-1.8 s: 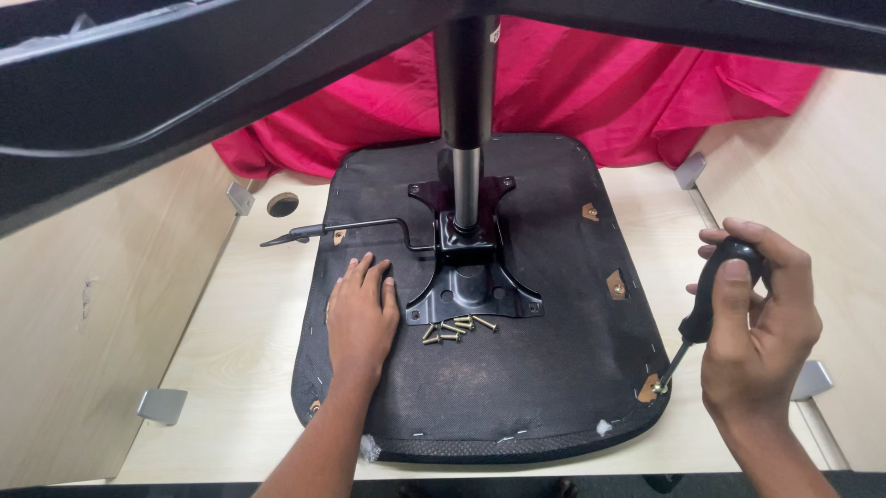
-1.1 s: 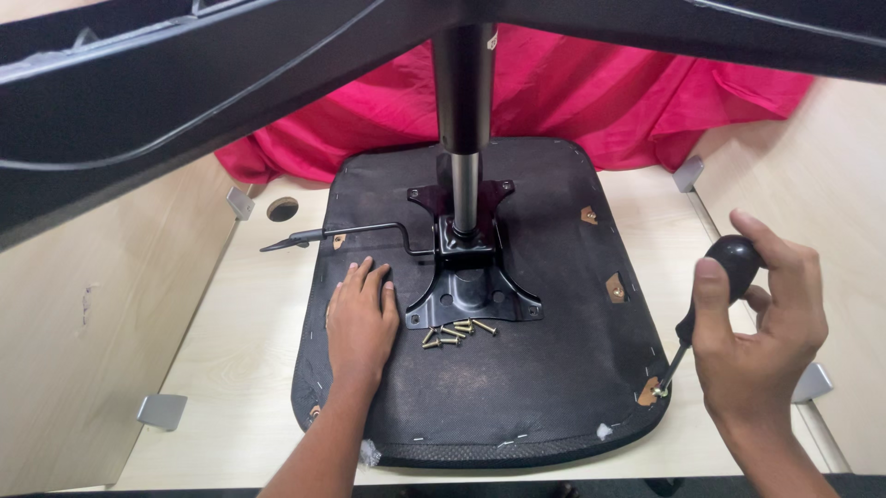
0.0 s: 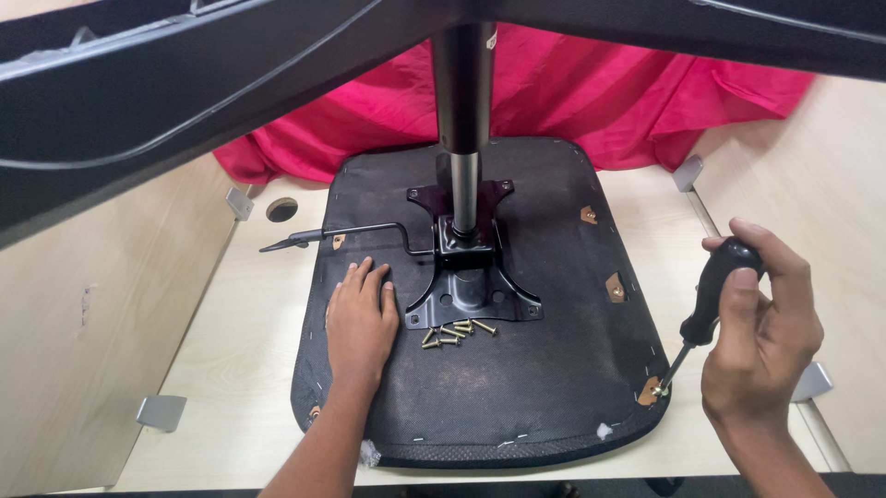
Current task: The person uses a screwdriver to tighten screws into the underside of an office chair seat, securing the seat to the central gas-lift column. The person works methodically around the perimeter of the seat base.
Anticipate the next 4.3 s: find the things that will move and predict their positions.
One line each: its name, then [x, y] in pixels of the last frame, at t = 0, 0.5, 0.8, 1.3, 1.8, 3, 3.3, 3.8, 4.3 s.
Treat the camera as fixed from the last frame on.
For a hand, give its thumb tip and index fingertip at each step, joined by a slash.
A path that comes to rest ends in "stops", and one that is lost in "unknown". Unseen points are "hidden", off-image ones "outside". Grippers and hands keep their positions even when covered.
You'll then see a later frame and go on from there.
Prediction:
right hand: [732, 266]/[738, 227] [722, 257]/[737, 219] [711, 261]/[740, 221] [723, 263]/[749, 223] [738, 258]/[733, 228] [718, 253]/[747, 216] [703, 262]/[746, 237] [716, 266]/[750, 245] [720, 262]/[752, 242]

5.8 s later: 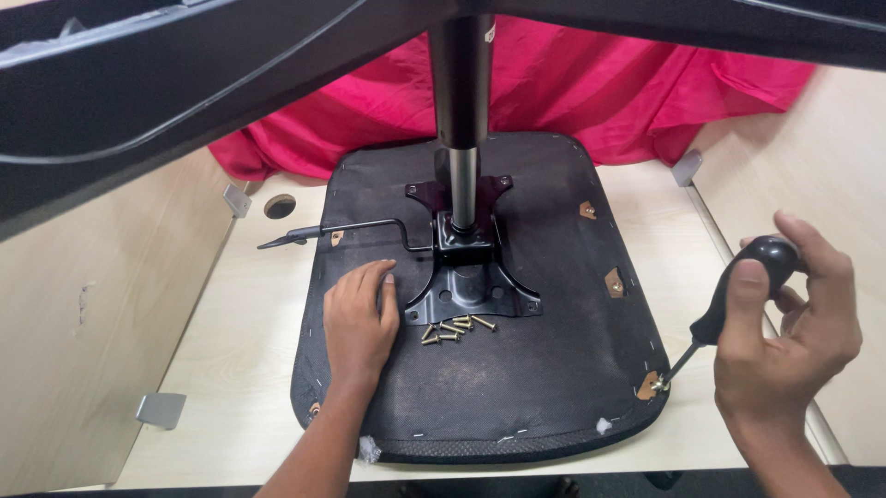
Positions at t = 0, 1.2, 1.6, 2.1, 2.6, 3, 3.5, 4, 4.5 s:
black-handled screwdriver: [716, 313] [723, 312] [723, 313] [715, 313] [713, 310] [713, 311] [735, 299] [732, 256] [682, 267]
brass screw: [658, 386] [664, 386] [665, 388] [664, 388] [662, 385] [666, 390] [663, 378] [570, 321] hidden
left hand: [389, 279]/[390, 264] [669, 404]/[657, 391] [672, 408]/[657, 393] [673, 404]/[656, 393] [672, 406]/[658, 386] [674, 409]/[656, 393] [675, 394]/[657, 387] [573, 328]/[568, 310] [489, 329]/[480, 322]
right hand: [745, 256]/[774, 232] [765, 246]/[764, 233] [768, 246]/[763, 229] [722, 247]/[757, 237] [725, 249]/[758, 231] [726, 253]/[761, 230] [808, 247]/[795, 217] [787, 217]/[821, 186] [695, 223]/[737, 198]

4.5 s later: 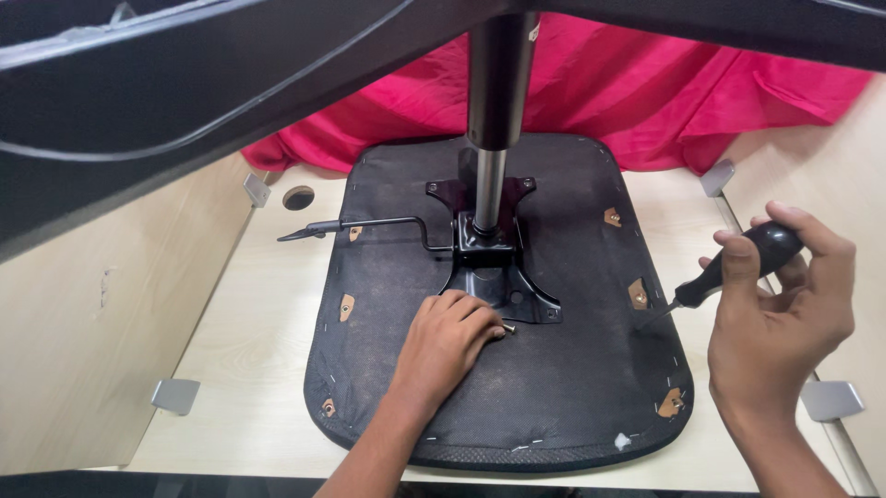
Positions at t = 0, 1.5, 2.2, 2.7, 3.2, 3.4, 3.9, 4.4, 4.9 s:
black-handled screwdriver: [712, 278] [713, 250] [709, 242] stops
left hand: [504, 331]/[494, 324] [502, 340]/[498, 306] stops
right hand: [729, 234]/[774, 210] [724, 210]/[763, 188] [744, 201]/[750, 182] [733, 195]/[741, 164] [731, 197]/[748, 167] [753, 198]/[744, 175] [757, 205]/[759, 174] [766, 200]/[760, 176] [732, 196]/[747, 178]

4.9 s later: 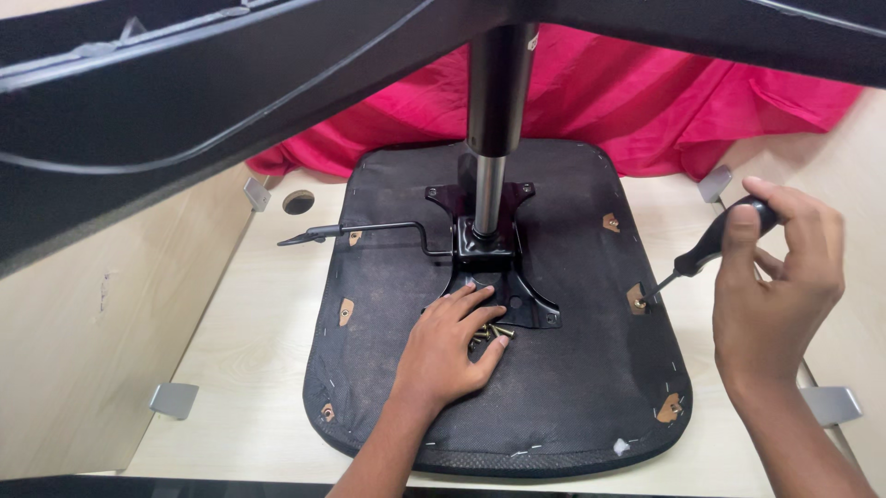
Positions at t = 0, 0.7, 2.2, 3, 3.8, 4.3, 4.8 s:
right hand: [733, 202]/[748, 184] [749, 206]/[766, 169] [738, 201]/[756, 173] [765, 209]/[761, 169] [766, 211]/[771, 165] [763, 210]/[769, 166] [762, 213]/[756, 182]

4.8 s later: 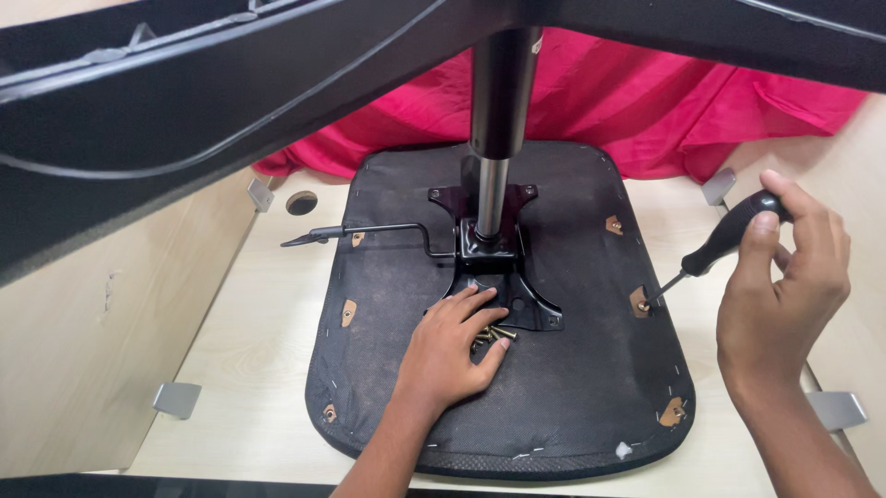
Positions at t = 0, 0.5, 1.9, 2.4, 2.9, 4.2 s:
right hand: [765, 214]/[760, 182] [753, 208]/[754, 187] [728, 216]/[749, 198] [751, 211]/[765, 187] [730, 203]/[747, 185] [767, 211]/[765, 170]

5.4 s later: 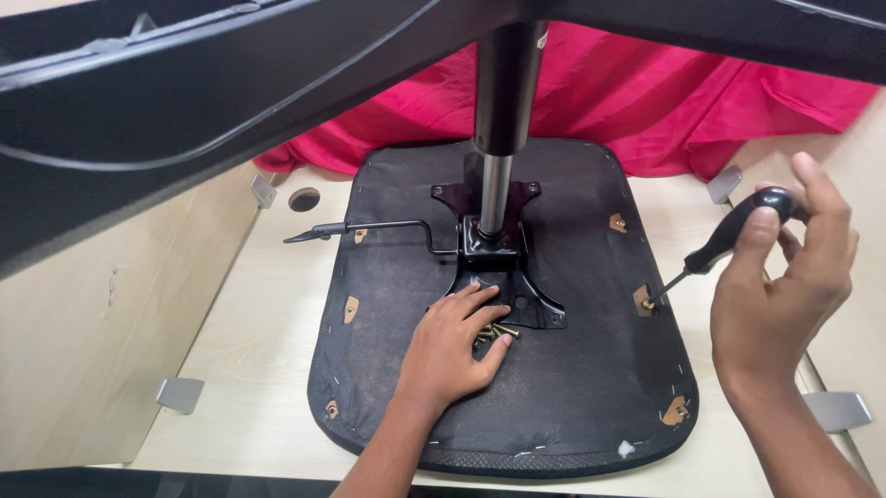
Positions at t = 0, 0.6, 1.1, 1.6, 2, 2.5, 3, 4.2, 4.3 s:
right hand: [754, 205]/[767, 174] [758, 210]/[765, 177] [758, 215]/[770, 181] [745, 205]/[762, 187] [764, 211]/[765, 178] [767, 206]/[770, 176] [727, 216]/[759, 190] [754, 206]/[763, 183] [721, 212]/[753, 189]

